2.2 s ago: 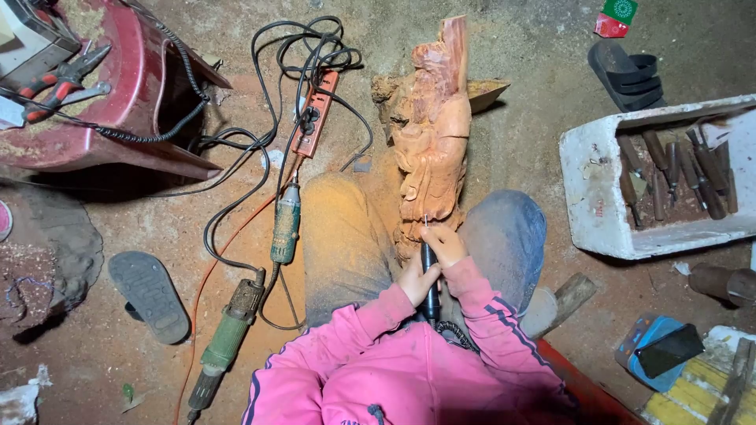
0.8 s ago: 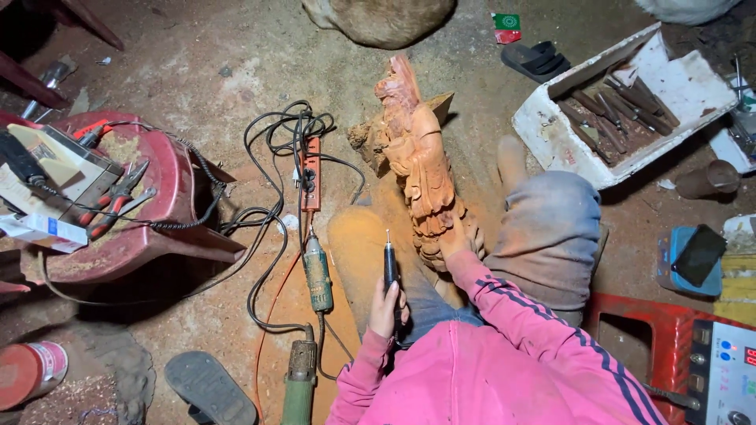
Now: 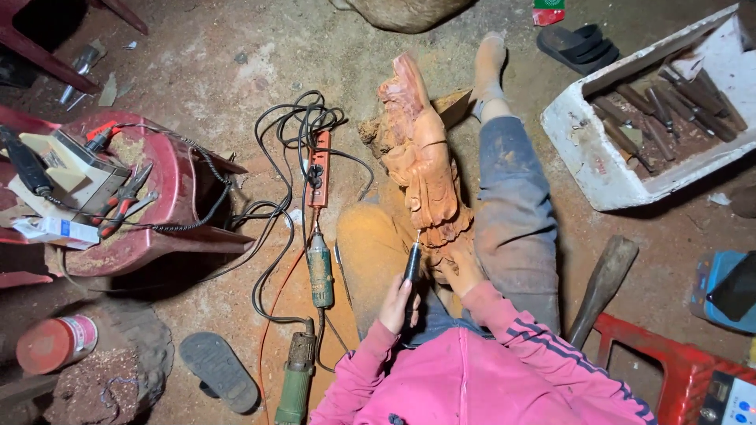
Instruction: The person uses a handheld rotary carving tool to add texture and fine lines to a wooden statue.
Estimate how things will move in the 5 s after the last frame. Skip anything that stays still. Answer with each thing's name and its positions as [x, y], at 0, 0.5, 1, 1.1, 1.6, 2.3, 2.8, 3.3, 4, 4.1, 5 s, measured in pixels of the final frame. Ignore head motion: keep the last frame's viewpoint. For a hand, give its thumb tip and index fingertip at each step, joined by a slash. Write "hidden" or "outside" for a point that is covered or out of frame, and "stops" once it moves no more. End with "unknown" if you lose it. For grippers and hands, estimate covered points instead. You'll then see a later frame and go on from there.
black handheld rotary carving tool: [411, 269] [429, 254] [431, 252] [431, 250] [433, 245] [434, 248] [446, 256] [463, 257] [457, 261] stops
left hand: [403, 281]/[414, 274] [426, 260]/[430, 257] [427, 259]/[432, 258] [427, 258]/[432, 255] [429, 255]/[433, 252] [430, 257]/[433, 254] [442, 267]/[446, 265] [462, 262]/[464, 260] [457, 272]/[459, 270] [455, 270]/[458, 268] [451, 268]/[454, 265]
right hand: [439, 261]/[447, 245] [425, 231]/[422, 242] [425, 226]/[425, 243] [425, 223]/[425, 242] [427, 217]/[426, 238] [429, 221]/[428, 241] [446, 230]/[440, 245] [461, 225]/[450, 236] [453, 235]/[444, 246] stops

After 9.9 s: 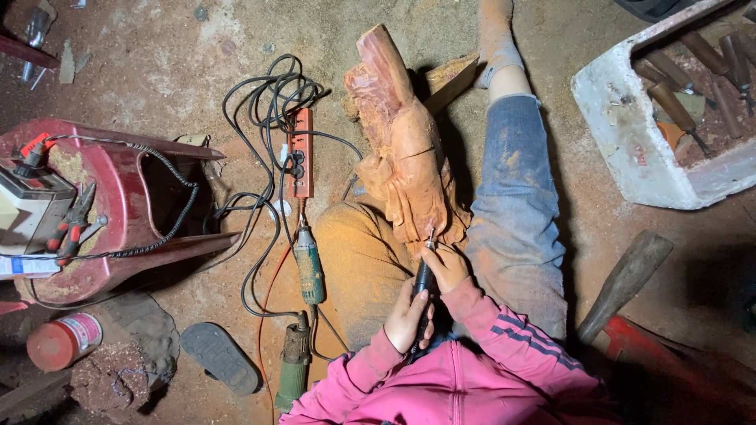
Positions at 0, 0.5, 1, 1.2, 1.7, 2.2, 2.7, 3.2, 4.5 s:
left hand: [423, 292]/[427, 281] [422, 293]/[426, 280] [425, 286]/[415, 253] [428, 285]/[418, 249] [427, 282]/[416, 248] [428, 282]/[417, 247] [430, 286]/[416, 250] [429, 285]/[416, 249] [419, 298]/[407, 262]
right hand: [425, 252]/[419, 263] [423, 253]/[417, 263] [425, 242]/[419, 256] [431, 240]/[424, 257] [427, 235]/[424, 257] [425, 233]/[423, 253] [430, 243]/[425, 255] [431, 243]/[426, 251] [418, 255]/[415, 266]

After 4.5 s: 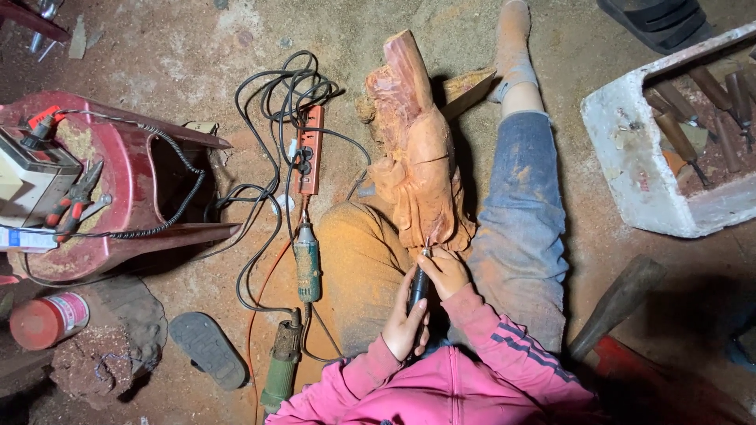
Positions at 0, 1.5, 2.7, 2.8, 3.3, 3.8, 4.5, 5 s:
black handheld rotary carving tool: [418, 289] [420, 283] [425, 273] [425, 275] [441, 280] [443, 281] [466, 279] [481, 273]
carved wooden statue: [422, 153] [422, 153] [422, 153] [422, 153] [422, 153] [422, 153] [414, 140] [417, 127]
left hand: [422, 301]/[411, 265] [427, 295]/[413, 261] [427, 287]/[419, 253] [427, 288]/[419, 253] [446, 299]/[433, 260] [448, 298]/[433, 263] [450, 258]/[436, 224] [469, 240]/[459, 211]
right hand: [422, 260]/[418, 271] [426, 253]/[423, 261] [432, 245]/[424, 261] [431, 246]/[423, 261] [446, 249]/[434, 253] [446, 249]/[434, 251] [484, 236]/[462, 243] [507, 233]/[477, 238]

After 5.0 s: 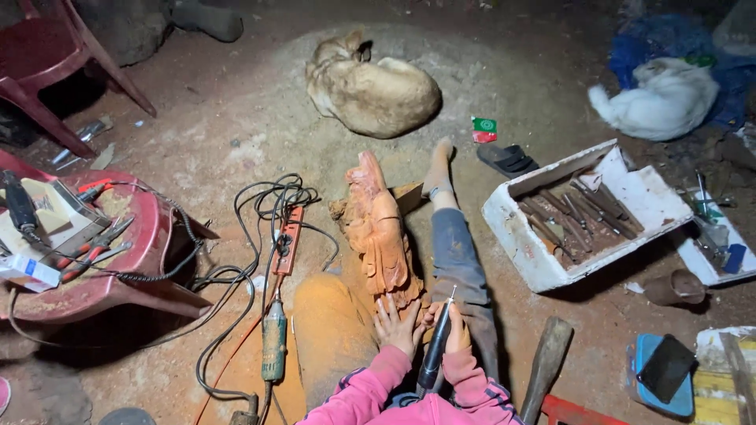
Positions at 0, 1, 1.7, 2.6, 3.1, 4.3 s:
black handheld rotary carving tool: [437, 342] [439, 329] [435, 324] stops
carved wooden statue: [382, 233] [382, 249] stops
left hand: [425, 325]/[415, 299] [471, 359]/[468, 347] [470, 356]/[464, 342] stops
right hand: [454, 305]/[432, 312] [419, 314]/[422, 315] stops

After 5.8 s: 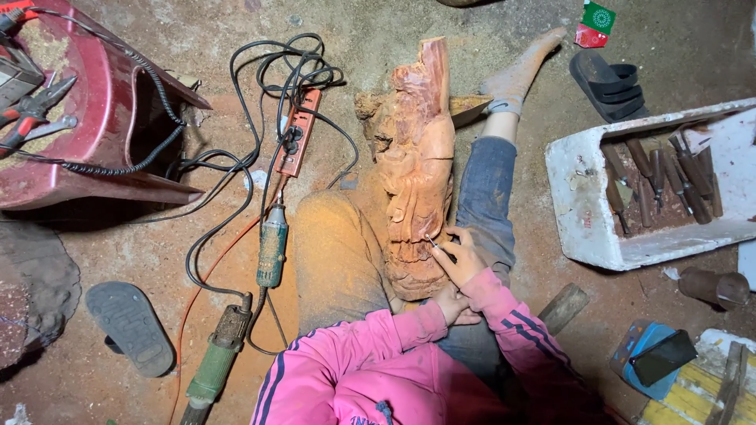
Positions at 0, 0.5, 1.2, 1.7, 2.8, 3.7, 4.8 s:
black handheld rotary carving tool: [449, 256] [450, 257] [451, 252] [451, 251] [449, 249] [451, 252] [424, 269]
left hand: [474, 298]/[472, 283] [483, 302]/[482, 290] [471, 296]/[473, 280] [468, 295]/[469, 279] [470, 291]/[469, 278] [469, 292]/[470, 280] [420, 285]/[421, 281]
right hand: [432, 253]/[438, 254] [435, 254]/[442, 257] [435, 244]/[440, 245] [436, 241]/[442, 244] [435, 242]/[439, 244] [437, 246]/[440, 245] [429, 238]/[421, 247]

